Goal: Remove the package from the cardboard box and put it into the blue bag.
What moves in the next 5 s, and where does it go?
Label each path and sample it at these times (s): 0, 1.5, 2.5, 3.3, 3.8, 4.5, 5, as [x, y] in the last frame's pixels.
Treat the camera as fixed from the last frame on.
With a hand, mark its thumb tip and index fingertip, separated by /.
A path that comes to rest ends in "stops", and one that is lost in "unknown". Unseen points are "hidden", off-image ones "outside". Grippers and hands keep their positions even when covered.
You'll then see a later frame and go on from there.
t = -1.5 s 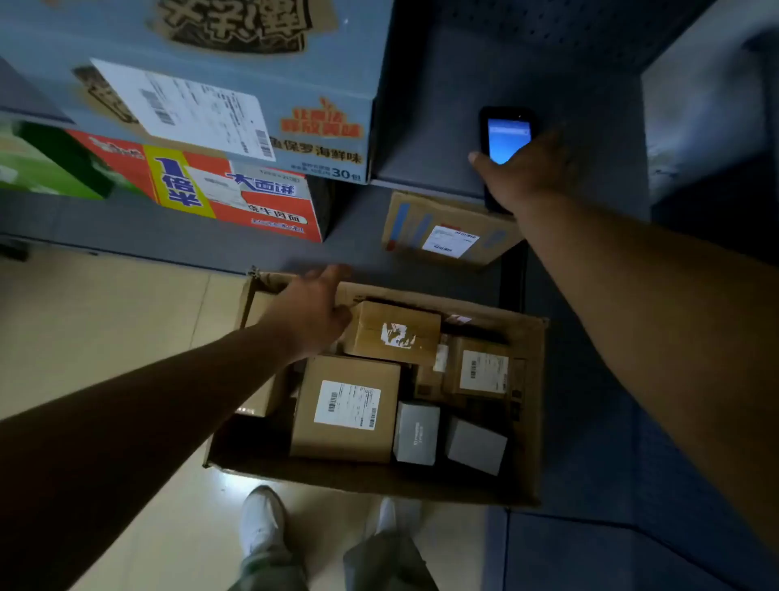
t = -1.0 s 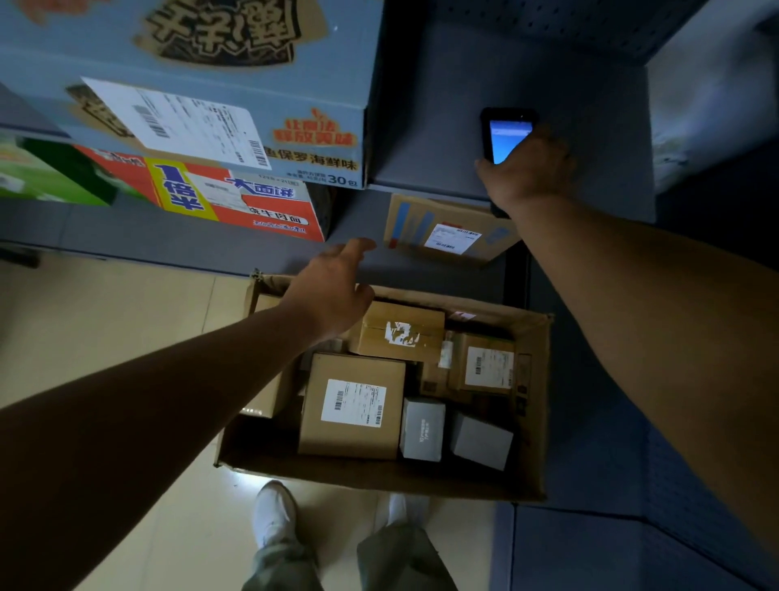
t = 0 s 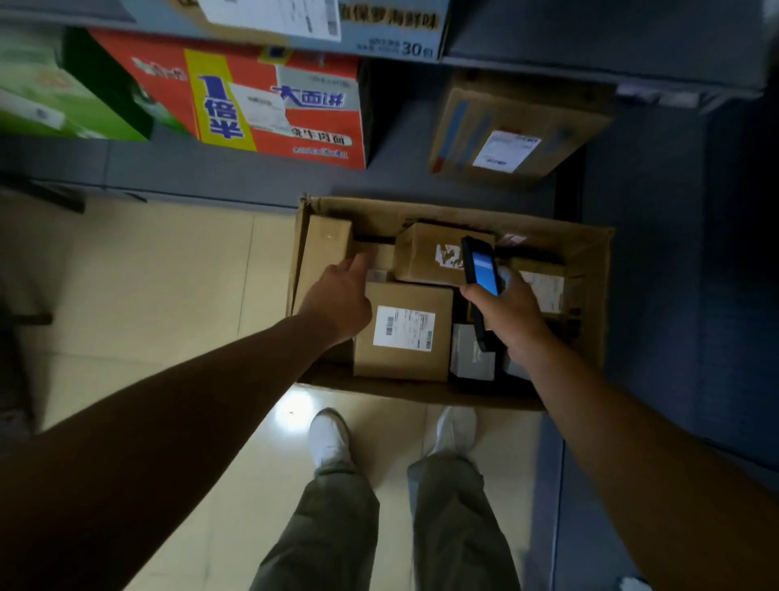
black handheld scanner: [483, 288] [430, 311] [483, 306] [458, 346] [454, 347] [456, 339] [455, 337]
flat brown cardboard package: [325, 261] [323, 270] [379, 291] [358, 315] [356, 313] [358, 310] [377, 286]
left hand: [371, 297]/[374, 256] [338, 303]/[305, 250] [368, 345]/[382, 288] [368, 344]/[332, 322] [385, 335]/[346, 346] [398, 347]/[355, 325] [377, 341]/[359, 310]
right hand: [460, 282]/[489, 265] [411, 313]/[436, 285] [462, 310]/[492, 274] [439, 351]/[466, 319] [436, 352]/[461, 320] [439, 350]/[464, 311] [437, 348]/[464, 306]

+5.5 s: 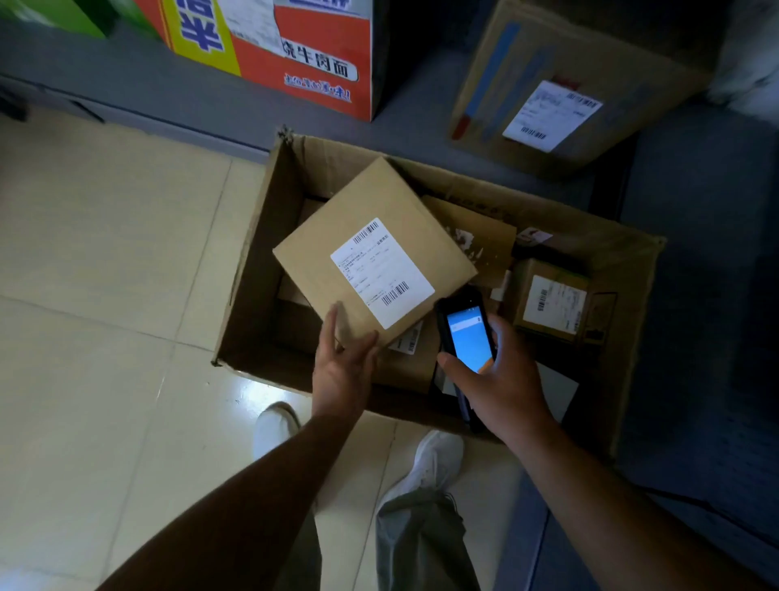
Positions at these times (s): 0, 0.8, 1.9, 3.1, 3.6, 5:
black handheld scanner: [469, 344] [449, 350] [457, 342] [460, 281] hidden hidden
flat brown cardboard package: [374, 253] [400, 242] [368, 200] [268, 127] hidden hidden
left hand: [375, 350]/[373, 324] [381, 290]/[359, 290] [340, 249]/[296, 237] [188, 180]/[179, 216] unknown
right hand: [442, 354]/[485, 311] [423, 363]/[464, 316] [429, 365]/[478, 314] [401, 318]/[500, 217] unknown

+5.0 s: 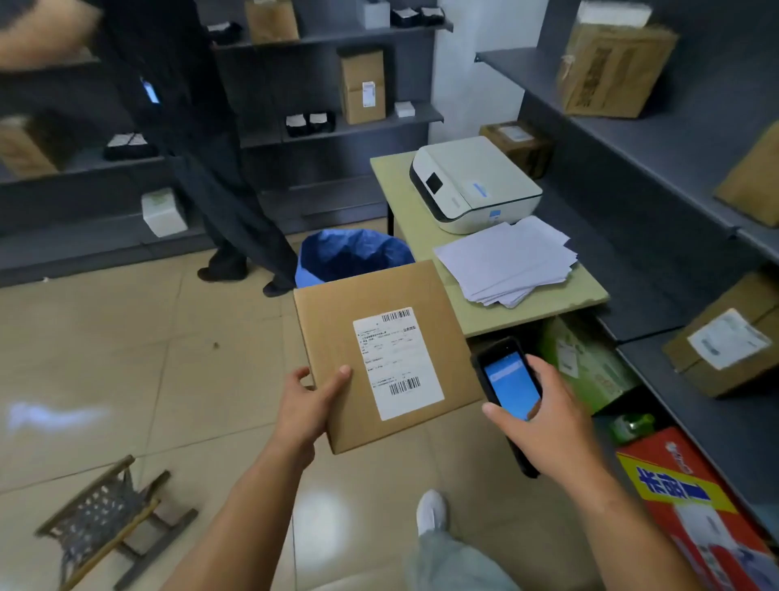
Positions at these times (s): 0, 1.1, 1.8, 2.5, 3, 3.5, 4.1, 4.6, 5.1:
black handheld scanner: [511, 392] [420, 239] [336, 207] [397, 213] [384, 227] [373, 261] [387, 285] hidden hidden
flat brown cardboard package: [386, 355] [322, 256] [278, 238] [330, 235] [346, 228] [368, 264] [380, 330] stops
left hand: [346, 368]/[317, 367] [295, 261]/[274, 272] [250, 239]/[239, 249] [305, 225]/[293, 230] [328, 214]/[328, 218] [354, 248]/[357, 248] [373, 316]/[376, 310] unknown
right hand: [487, 406]/[525, 358] [402, 244]/[425, 224] [322, 214]/[344, 193] [382, 211]/[405, 209] [370, 223]/[400, 225] [361, 256]/[391, 261] [372, 284]/[402, 284] unknown

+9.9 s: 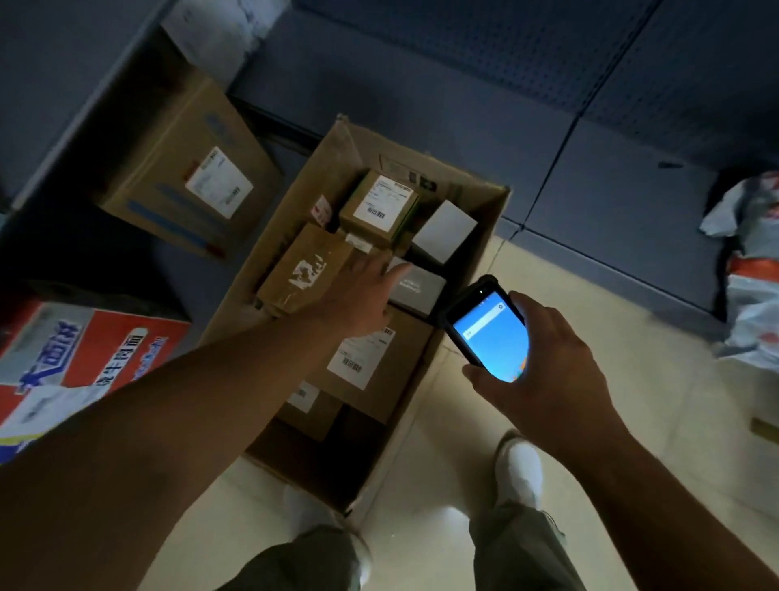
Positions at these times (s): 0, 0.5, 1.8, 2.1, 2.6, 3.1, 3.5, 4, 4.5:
black handheld scanner: [491, 334] [512, 348] [525, 335] [484, 376] [487, 403] [474, 397] [457, 385] hidden hidden
gray box with shipping label: [415, 288] [421, 290] [339, 230] [286, 249] [247, 256] [257, 260] [213, 256] hidden hidden
left hand: [387, 315]/[405, 261] [410, 301]/[440, 265] [279, 238]/[244, 201] [174, 255]/[147, 213] [119, 229]/[113, 189] [143, 233]/[122, 193] outside unknown
right hand: [465, 374]/[504, 304] [485, 381]/[516, 317] [482, 403]/[535, 281] [449, 449]/[494, 327] [468, 470]/[506, 353] [446, 465]/[485, 357] [390, 487]/[486, 296] unknown

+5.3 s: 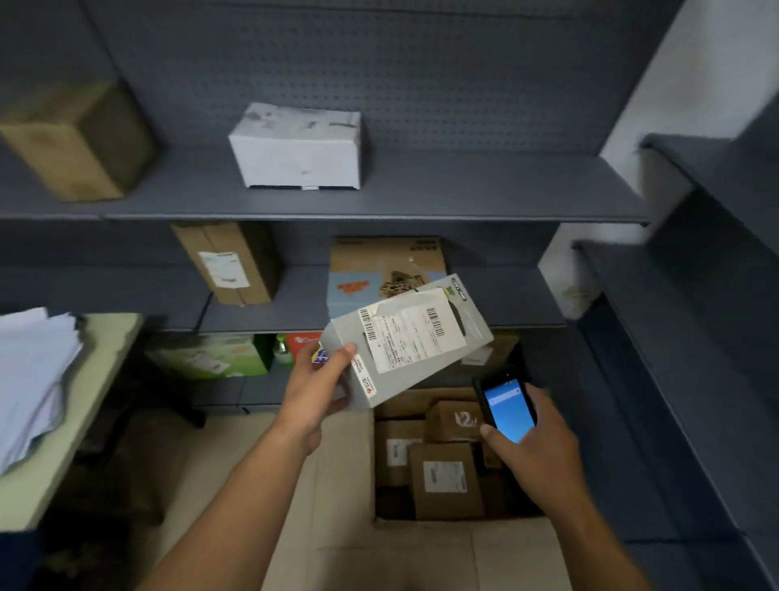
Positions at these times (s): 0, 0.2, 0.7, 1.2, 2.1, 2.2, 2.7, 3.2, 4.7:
black handheld scanner: [509, 412] [430, 416] [53, 503] outside outside outside outside outside outside
gray box with shipping label: [408, 339] [312, 357] outside outside outside outside outside outside outside
left hand: [352, 347]/[334, 336] [249, 380]/[235, 368] outside outside outside outside outside outside outside
right hand: [482, 429]/[520, 385] [402, 440]/[440, 386] [11, 564]/[73, 456] outside outside outside outside outside outside

